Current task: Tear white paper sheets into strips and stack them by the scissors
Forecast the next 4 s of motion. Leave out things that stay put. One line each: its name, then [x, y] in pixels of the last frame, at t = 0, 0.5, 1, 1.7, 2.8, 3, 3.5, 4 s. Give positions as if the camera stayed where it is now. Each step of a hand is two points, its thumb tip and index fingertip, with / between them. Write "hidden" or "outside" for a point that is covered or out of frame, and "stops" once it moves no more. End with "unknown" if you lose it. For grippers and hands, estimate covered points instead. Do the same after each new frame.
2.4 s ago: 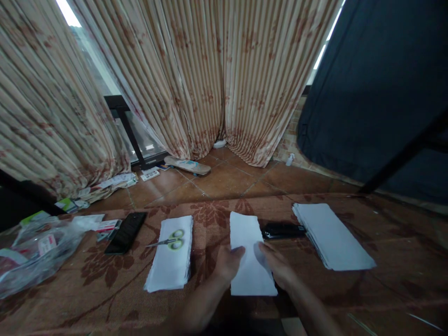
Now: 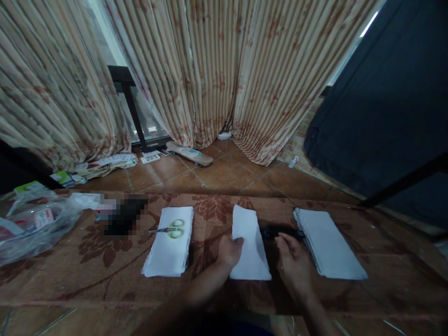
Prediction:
bundle of white paper strips: [249, 242] [245, 229] [251, 225] [255, 227] [241, 224] [247, 226] [322, 229] [319, 235]
left hand: [241, 240]/[244, 243] [248, 243]/[248, 243] [249, 247]/[251, 247] [251, 249]/[252, 249] [248, 250]/[245, 246] [250, 256]/[246, 259] unknown
right hand: [281, 239]/[279, 235] [262, 246]/[255, 247] [286, 233]/[283, 231] [269, 213]/[266, 214] [260, 247]/[254, 247] [271, 250]/[263, 251] [349, 253]/[340, 254] unknown

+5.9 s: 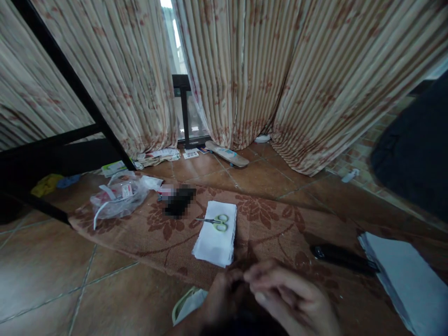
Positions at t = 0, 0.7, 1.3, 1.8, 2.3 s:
white paper strip: hidden hidden [216, 234] [215, 230] [265, 252]
left hand: [248, 288]/[256, 291] [196, 252]/[200, 243] [196, 250]/[199, 240] [192, 255]/[204, 246] [193, 253]/[204, 246]
right hand: [265, 307]/[245, 301] [235, 263]/[225, 250] [227, 252]/[224, 258] [223, 244]/[223, 250] [287, 293]/[281, 285]

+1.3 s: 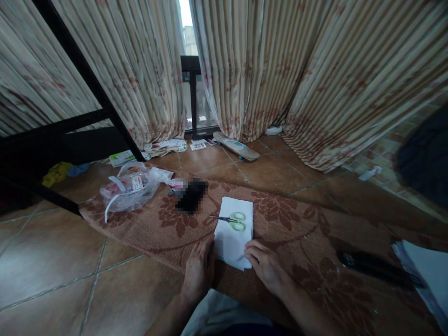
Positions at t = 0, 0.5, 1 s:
white paper strip: [233, 233] [234, 231] [289, 256]
right hand: [246, 253]/[242, 259] [245, 247]/[244, 253] [319, 305]/[310, 295]

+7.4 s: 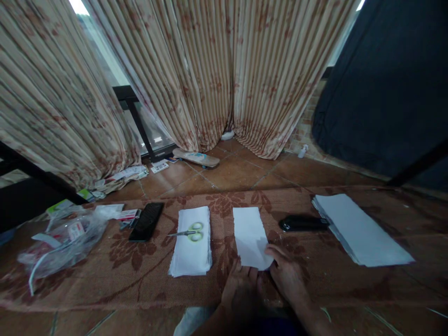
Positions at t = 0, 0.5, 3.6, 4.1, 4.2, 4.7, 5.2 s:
white paper strip: [251, 237] [250, 237] [245, 228] hidden hidden hidden hidden
white paper strip: hidden hidden [221, 235] [249, 235] stops
left hand: [259, 280]/[260, 277] [260, 281]/[260, 279] [267, 278]/[263, 254] [263, 281]/[262, 267] [263, 280]/[261, 267] [262, 280]/[259, 273] [262, 280]/[259, 273]
right hand: [277, 262]/[263, 253] [278, 260]/[263, 254] [241, 254]/[229, 252] [270, 265]/[256, 259] [271, 265]/[258, 259] [276, 266]/[261, 260] [276, 266]/[261, 260]

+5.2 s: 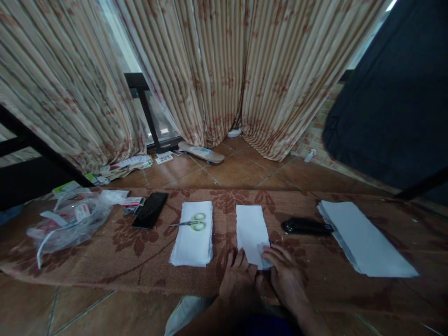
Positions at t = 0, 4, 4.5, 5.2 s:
white paper strip: [253, 235] [229, 237] stops
white paper strip: hidden [191, 236] [189, 237] [252, 231]
right hand: [275, 265]/[261, 258] [203, 255]/[202, 261] [200, 243]/[196, 246] [261, 253]/[259, 256]

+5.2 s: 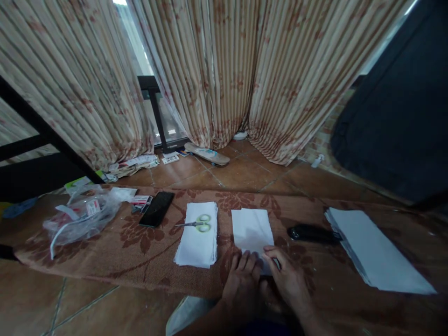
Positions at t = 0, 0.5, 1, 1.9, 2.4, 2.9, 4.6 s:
left hand: [266, 284]/[264, 262] [264, 282]/[266, 266] [264, 282]/[263, 274] [263, 281]/[264, 268] [263, 281]/[263, 272] [264, 281]/[262, 272] [261, 236]/[259, 239]
right hand: [266, 258]/[264, 261] [275, 266]/[263, 263] [276, 267]/[265, 262] [276, 267]/[266, 265] [276, 269]/[265, 265] [276, 268]/[265, 264] [282, 272]/[266, 267]

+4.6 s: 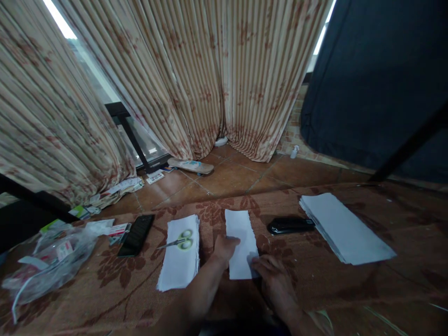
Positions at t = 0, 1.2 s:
white paper strip: [242, 243] [266, 249]
left hand: [242, 241]/[239, 244] [262, 248]/[263, 249]
right hand: [265, 273]/[249, 272] [293, 217]/[289, 223]

